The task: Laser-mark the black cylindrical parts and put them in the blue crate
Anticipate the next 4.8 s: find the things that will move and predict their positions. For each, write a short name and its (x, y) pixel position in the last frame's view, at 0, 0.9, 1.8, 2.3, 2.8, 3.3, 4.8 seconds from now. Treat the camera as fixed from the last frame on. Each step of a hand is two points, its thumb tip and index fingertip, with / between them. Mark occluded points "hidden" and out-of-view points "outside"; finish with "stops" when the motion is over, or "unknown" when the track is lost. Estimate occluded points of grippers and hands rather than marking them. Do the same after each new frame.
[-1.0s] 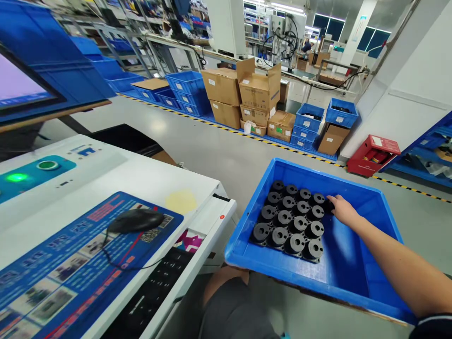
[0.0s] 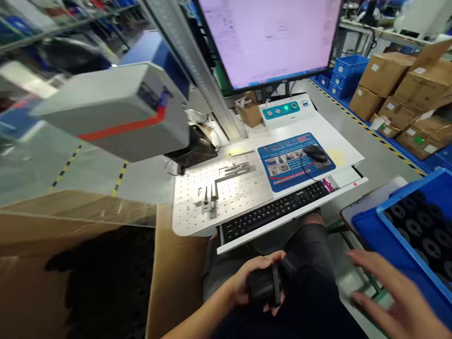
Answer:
black cylindrical part: (291, 271) (205, 284) (227, 193) (217, 195) (218, 189) (221, 188) (218, 186)
black cylindrical part: (263, 285) (179, 319) (137, 293) (124, 295) (122, 297) (123, 294) (131, 285)
left hand: (272, 261)/(284, 267) (180, 335)/(207, 292) (138, 273)/(161, 264) (125, 276)/(147, 266) (122, 277)/(143, 270) (123, 276)/(145, 267) (132, 270)/(153, 258)
right hand: (369, 292)/(360, 257) (228, 288)/(218, 267) (221, 198)/(232, 175) (213, 202)/(229, 184) (219, 195)/(222, 186) (221, 196)/(230, 189) (248, 236)/(244, 229)

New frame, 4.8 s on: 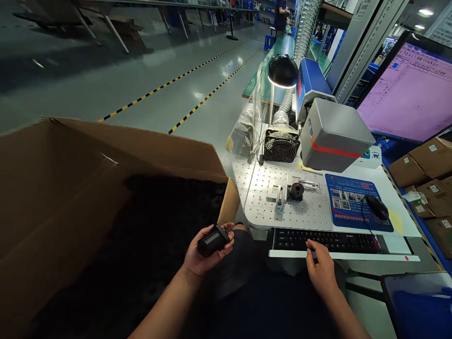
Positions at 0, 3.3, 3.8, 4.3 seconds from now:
black cylindrical part: (213, 241) (269, 299) (270, 284) (292, 194)
left hand: (216, 228)/(231, 226) (280, 276)/(276, 293) (254, 264)/(255, 284) (209, 217)/(209, 203)
right hand: (310, 251)/(307, 242) (325, 307)/(323, 279) (280, 291)/(273, 263) (289, 195)/(297, 190)

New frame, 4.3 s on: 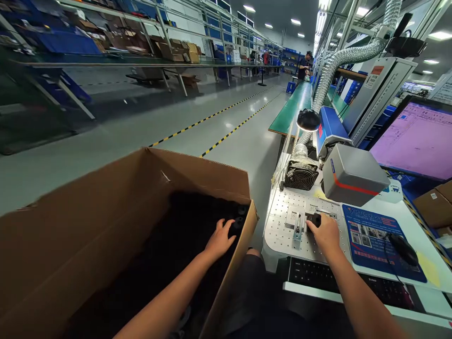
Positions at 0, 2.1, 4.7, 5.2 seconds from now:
black cylindrical part: (314, 221) (318, 220) outside hidden
right hand: (310, 222)/(318, 218) (337, 300)/(328, 287) unknown

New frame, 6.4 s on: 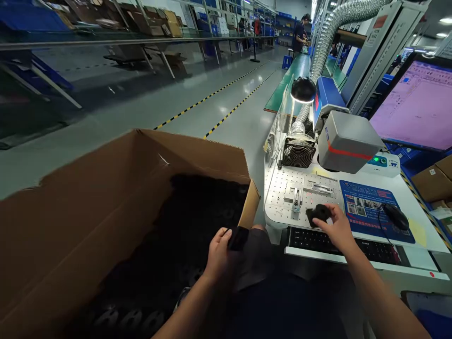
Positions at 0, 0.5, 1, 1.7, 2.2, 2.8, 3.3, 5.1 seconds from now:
black cylindrical part: (320, 215) (311, 194) (310, 195) (310, 194) (311, 194) (311, 194) (311, 194) outside
right hand: (315, 221)/(322, 208) (305, 197)/(314, 190) (308, 199)/(322, 187) (309, 200)/(324, 188) (330, 249)/(329, 237) (323, 253)/(322, 239) (327, 223)/(327, 214) outside

